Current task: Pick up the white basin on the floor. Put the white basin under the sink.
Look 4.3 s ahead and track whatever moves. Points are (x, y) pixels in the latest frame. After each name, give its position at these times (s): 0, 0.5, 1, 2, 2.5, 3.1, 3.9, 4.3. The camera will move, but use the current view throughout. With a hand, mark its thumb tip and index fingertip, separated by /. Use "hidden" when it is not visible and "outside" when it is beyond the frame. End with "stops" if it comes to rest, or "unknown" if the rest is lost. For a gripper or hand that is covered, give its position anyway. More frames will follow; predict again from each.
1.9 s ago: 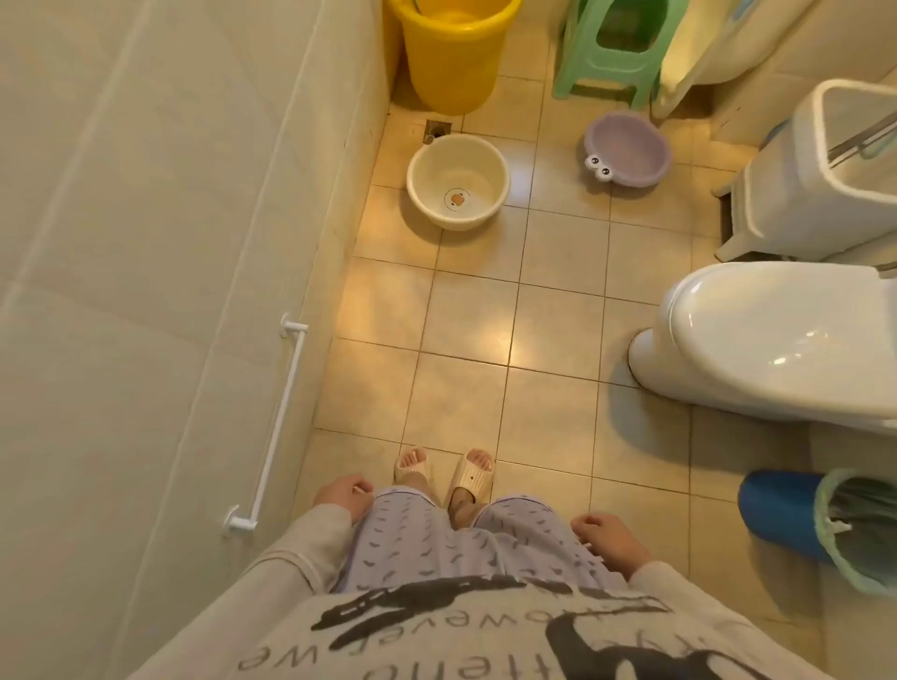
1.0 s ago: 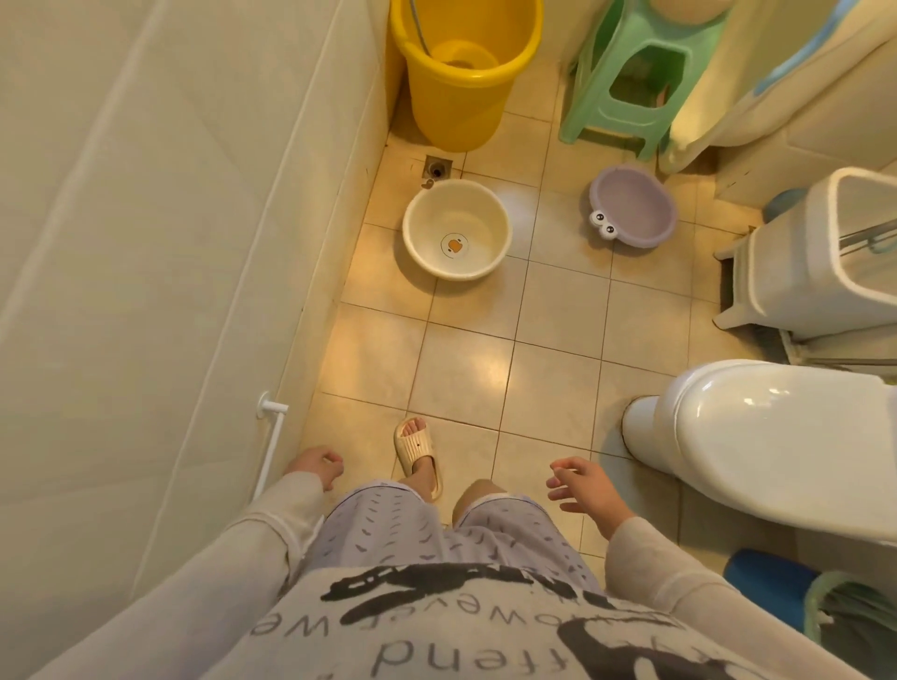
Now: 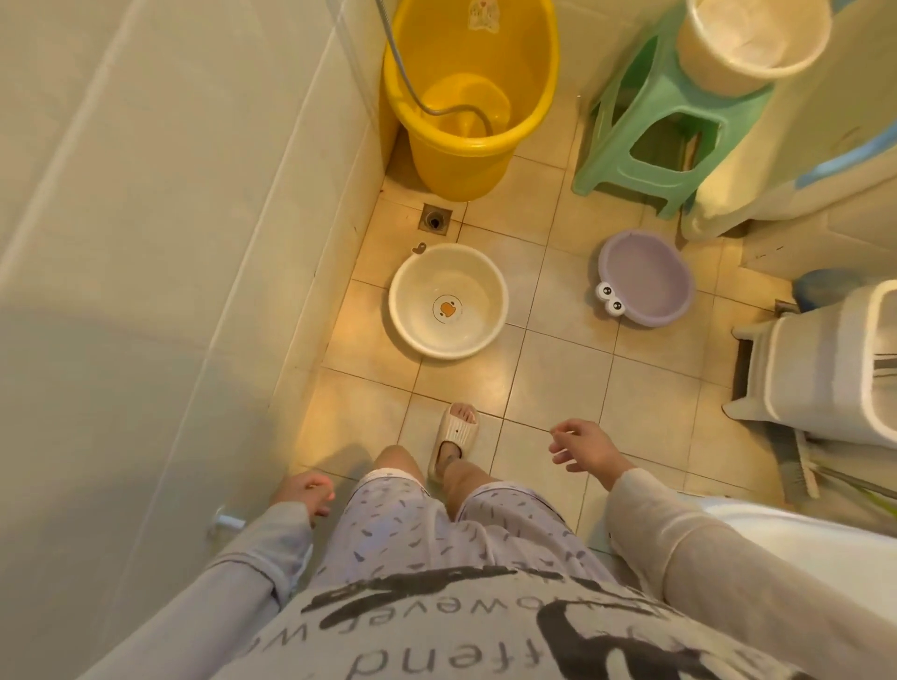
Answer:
white basin with duck print: (448, 301) (448, 301) (448, 301) (451, 306) (472, 306) (506, 310) (564, 533) outside
left hand: (325, 491)/(333, 493) (358, 397)/(364, 399) (390, 338)/(395, 340) (410, 330)/(402, 331) (401, 333)/(395, 329) (406, 337)/(404, 330) (517, 423)/(517, 425) (560, 650)/(556, 643)
right hand: (559, 435)/(551, 436) (552, 396)/(543, 399) (514, 354)/(510, 358) (482, 350)/(487, 349) (520, 366)/(522, 356) (562, 391)/(573, 378) (494, 611)/(508, 613) outside

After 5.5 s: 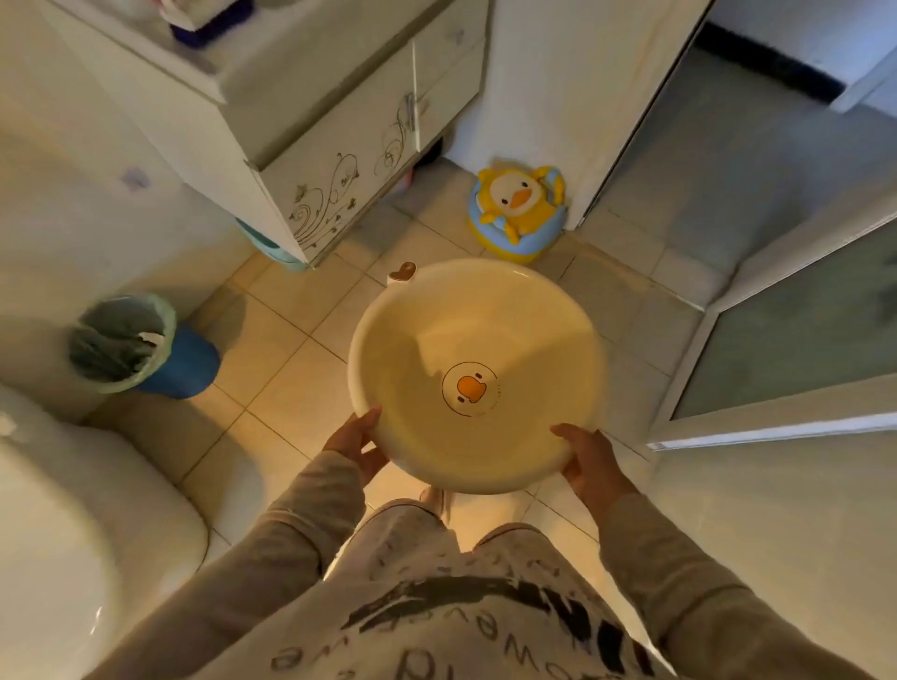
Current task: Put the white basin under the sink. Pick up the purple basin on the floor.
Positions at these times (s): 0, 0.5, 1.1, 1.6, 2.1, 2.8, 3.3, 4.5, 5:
white basin with duck print: (476, 376) (533, 244) (552, 173) (500, 171) (477, 191) (432, 265) (386, 236) stops
left hand: (386, 408)/(383, 410) (449, 280)/(443, 292) (504, 246)/(499, 260) (464, 247)/(458, 264) (452, 259)/(448, 278) (425, 311)/(425, 317) (385, 276)/(385, 277) (519, 328)/(523, 319) (509, 305)/(510, 298)
right hand: (550, 430)/(556, 413) (592, 303)/(597, 302) (608, 195)/(599, 196) (557, 186)/(553, 178) (532, 196)/(526, 200) (469, 261)/(467, 260) (416, 226)/(415, 225) (563, 219)/(560, 228) (546, 166)/(546, 170)

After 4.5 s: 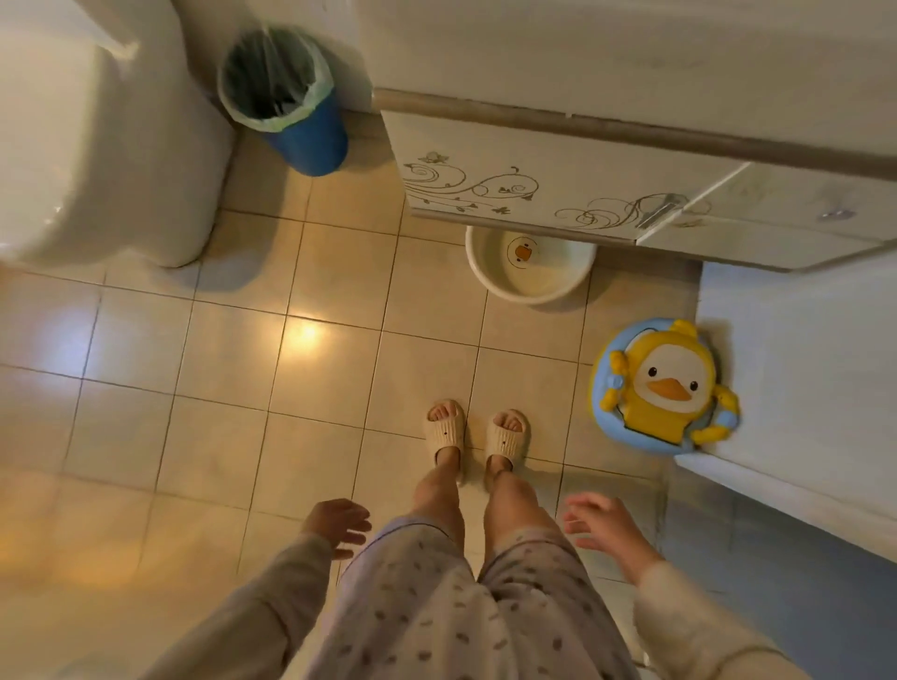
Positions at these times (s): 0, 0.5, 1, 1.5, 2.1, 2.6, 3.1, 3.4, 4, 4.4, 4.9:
left hand: (363, 520)/(367, 526) (353, 512)/(363, 509) outside outside outside outside outside outside outside outside outside
right hand: (572, 506)/(562, 505) (632, 460)/(627, 461) (451, 429)/(443, 432) (300, 461)/(302, 458) (135, 400)/(142, 396) outside outside outside outside outside outside

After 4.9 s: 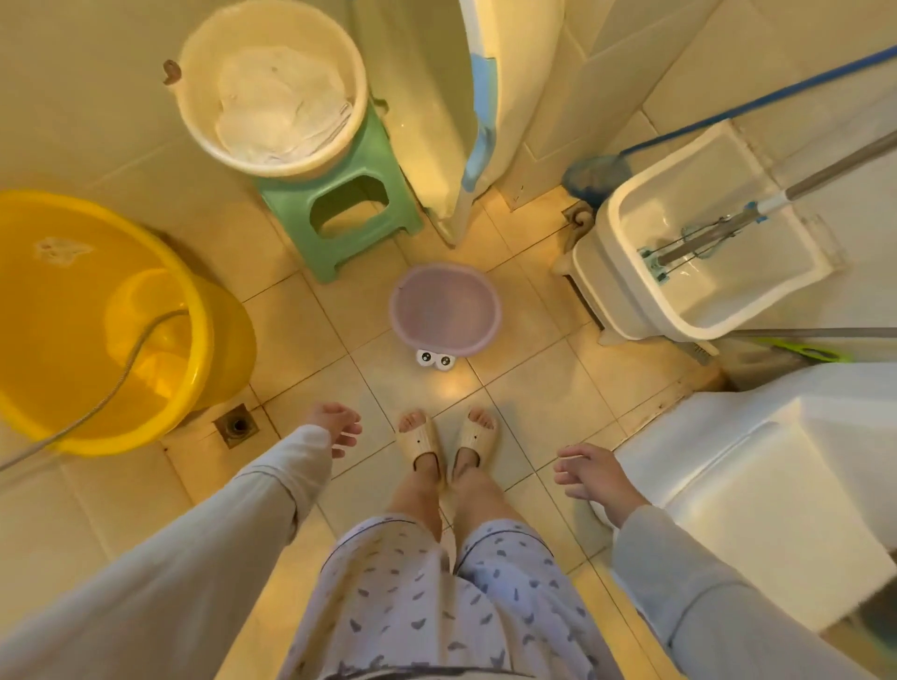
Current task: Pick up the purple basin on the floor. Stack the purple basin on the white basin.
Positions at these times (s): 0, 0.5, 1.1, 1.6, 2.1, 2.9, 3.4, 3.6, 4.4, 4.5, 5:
purple basin with cartoon eyes: (444, 310) (444, 310) (446, 311) (470, 342) (514, 358) (587, 471) outside outside outside outside outside
left hand: (353, 418)/(360, 421) (393, 350)/(397, 353) (393, 314)/(396, 316) (393, 353)/(400, 348) (394, 363)/(402, 357) (509, 361)/(511, 371) (617, 604)/(616, 610) outside outside outside outside
right hand: (565, 465)/(557, 456) (524, 374)/(518, 372) (490, 340)/(492, 336) (543, 376)/(546, 368) (615, 407)/(614, 390) (621, 598)/(630, 579) outside outside outside outside outside

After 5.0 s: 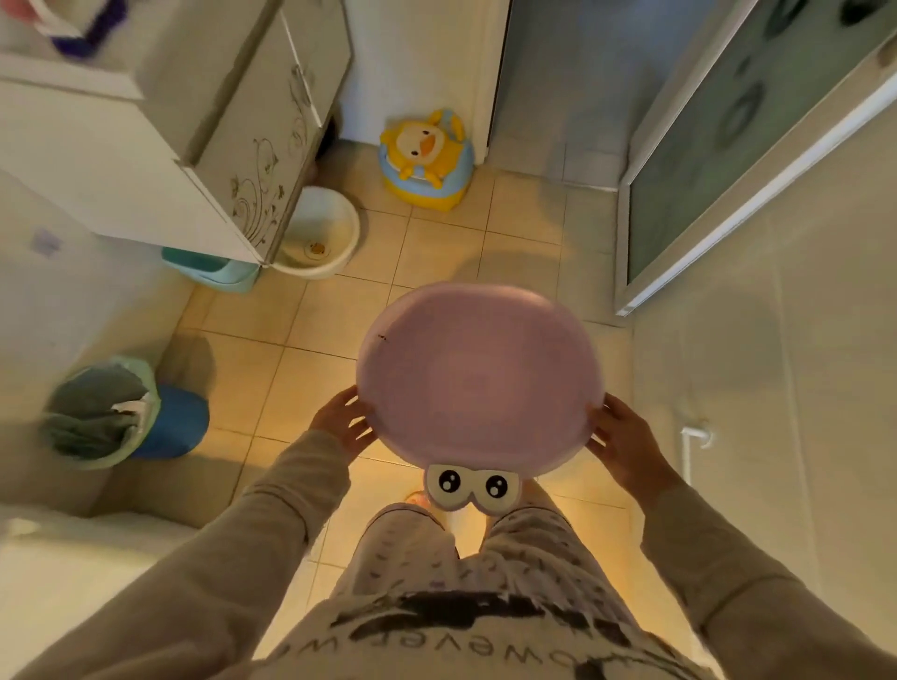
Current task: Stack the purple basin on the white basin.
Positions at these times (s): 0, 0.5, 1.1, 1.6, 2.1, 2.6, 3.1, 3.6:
purple basin with cartoon eyes: (479, 380) (515, 235) (470, 141) (415, 108) (392, 101) (394, 144) (387, 210) (320, 217)
left hand: (368, 402)/(372, 388) (433, 273)/(424, 263) (408, 192)/(397, 188) (373, 164)/(360, 171) (389, 153)/(378, 169) (394, 184)/(385, 200) (386, 244)/(380, 250) (329, 254)/(323, 250)
right hand: (588, 406)/(581, 389) (610, 230)/(599, 227) (544, 118)/(537, 112) (477, 69)/(470, 72) (422, 59)/(414, 58) (418, 100)/(411, 109) (408, 176)/(402, 180) (339, 189)/(339, 188)

